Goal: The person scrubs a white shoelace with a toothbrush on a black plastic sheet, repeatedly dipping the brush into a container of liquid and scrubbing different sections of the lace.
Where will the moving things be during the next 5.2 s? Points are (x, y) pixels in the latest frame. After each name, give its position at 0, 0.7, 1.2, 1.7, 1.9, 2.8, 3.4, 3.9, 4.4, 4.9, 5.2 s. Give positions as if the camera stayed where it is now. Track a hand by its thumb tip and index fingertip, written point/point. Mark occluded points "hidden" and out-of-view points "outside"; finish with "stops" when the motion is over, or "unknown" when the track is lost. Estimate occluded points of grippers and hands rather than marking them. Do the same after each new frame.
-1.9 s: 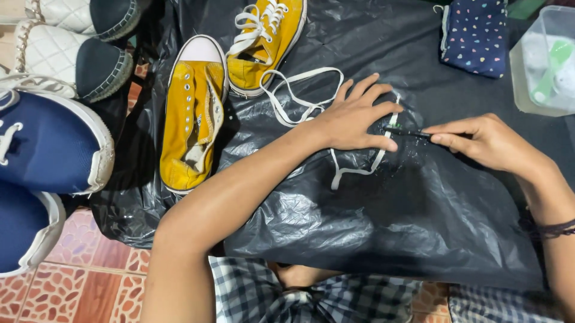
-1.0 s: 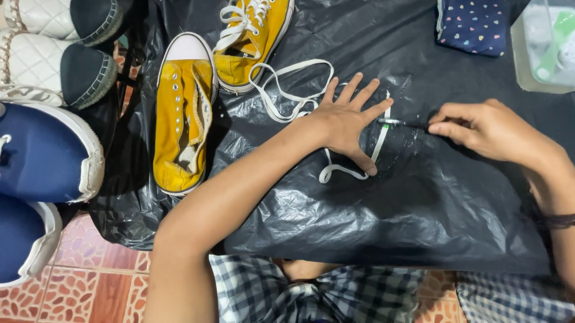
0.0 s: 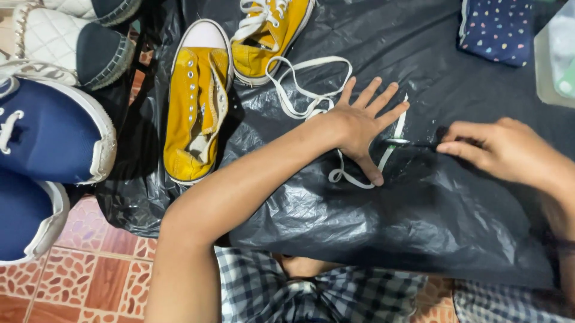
black and green toothbrush: (433, 145) (432, 140) (446, 118) (443, 130) (437, 143) (426, 167) (439, 135) (427, 156) (423, 161) (442, 129) (452, 109)
left hand: (378, 190)/(408, 103) (382, 189)/(408, 101) (399, 146)/(410, 109) (395, 164)/(406, 112) (393, 168)/(411, 110) (381, 190)/(411, 108) (379, 192)/(409, 107) (379, 190)/(411, 106) (378, 190)/(412, 104) (397, 159)/(404, 126) (396, 153)/(411, 118)
right hand: (443, 158)/(445, 159) (443, 142)/(446, 149) (451, 124)/(453, 126) (456, 132)/(453, 134) (449, 152)/(450, 149) (441, 165)/(436, 167) (447, 154)/(446, 153) (439, 156)/(442, 157) (434, 160)/(436, 163) (445, 136)/(444, 134) (461, 117)/(462, 116)

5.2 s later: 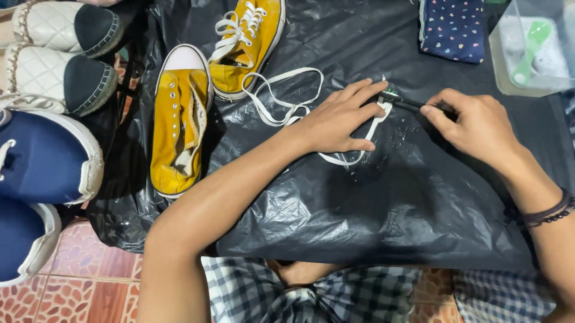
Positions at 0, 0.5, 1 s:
black and green toothbrush: (419, 106) outside (574, 55)
left hand: (371, 152)/(381, 117) (379, 131)/(383, 116) (379, 138)/(387, 112)
right hand: (428, 112)/(429, 112) outside (569, 67)/outside

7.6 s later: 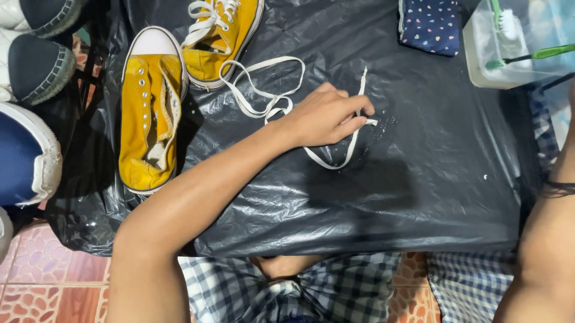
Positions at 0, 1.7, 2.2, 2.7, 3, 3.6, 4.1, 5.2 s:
black and green toothbrush: hidden hidden hidden (504, 54) (399, 132) (386, 128) (393, 134) (389, 125)
left hand: (364, 124)/(366, 118) (351, 121)/(353, 102) (333, 120)/(339, 105) (333, 130)/(350, 108) (340, 142)/(346, 109) (350, 156)/(354, 99) (349, 167)/(358, 95) (349, 171)/(358, 94)

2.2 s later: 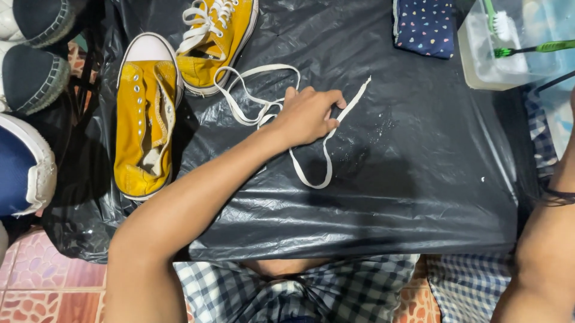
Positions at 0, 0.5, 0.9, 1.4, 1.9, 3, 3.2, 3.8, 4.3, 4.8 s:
black and green toothbrush: hidden (502, 56) (399, 135) (386, 131) (393, 136) (389, 127) (386, 145) (391, 119) (394, 94) (392, 98)
left hand: (333, 123)/(339, 108) (333, 133)/(349, 111) (340, 146)/(345, 112) (350, 159)/(354, 102) (349, 170)/(357, 98) (350, 173)/(358, 97) (350, 175)/(357, 97) (351, 174)/(357, 96) (350, 176)/(356, 108) (351, 175)/(355, 107)

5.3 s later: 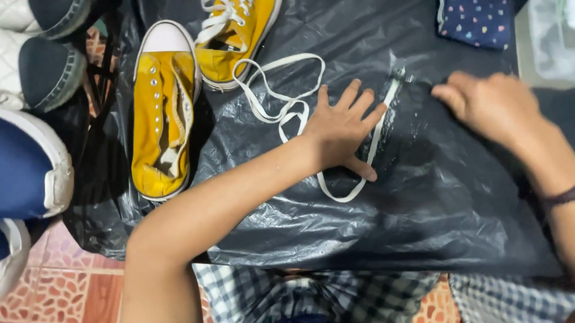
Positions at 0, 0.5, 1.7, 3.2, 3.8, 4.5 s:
black and green toothbrush: (433, 87) (434, 87) (430, 132) (417, 120) (424, 120) (415, 151)
left hand: (373, 182)/(383, 104) (373, 186)/(383, 105) (376, 190)/(392, 113) (391, 151)/(397, 96) (382, 170)/(395, 95) (378, 177)/(392, 94)
right hand: (436, 94)/(457, 97) (438, 94)/(460, 97) (439, 137)/(459, 151) (425, 128)/(442, 133) (430, 126)/(442, 133) (427, 152)/(435, 169)

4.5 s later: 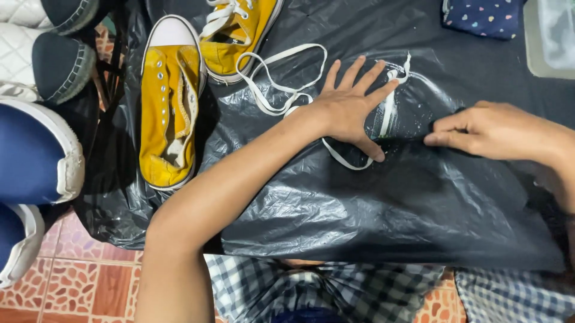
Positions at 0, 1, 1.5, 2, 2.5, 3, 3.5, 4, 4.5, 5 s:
black and green toothbrush: (422, 139) (432, 121) (430, 111) (432, 117) (432, 115) (427, 128) (416, 148) (457, 93) (402, 83) (462, 56)
left hand: (384, 165)/(398, 80) (381, 173)/(402, 79) (380, 174)/(401, 79) (379, 174)/(400, 80) (379, 174)/(399, 80) (378, 173)/(400, 79) (375, 175)/(397, 78) (386, 158)/(399, 87) (396, 153)/(379, 128) (402, 135)/(387, 108)
right hand: (435, 140)/(442, 158) (439, 128)/(446, 133) (441, 117)/(461, 130) (438, 122)/(452, 135) (439, 121)/(448, 124) (436, 131)/(429, 136) (426, 153)/(449, 159) (450, 109)/(482, 112) (417, 93)/(402, 73) (471, 71)/(451, 70)

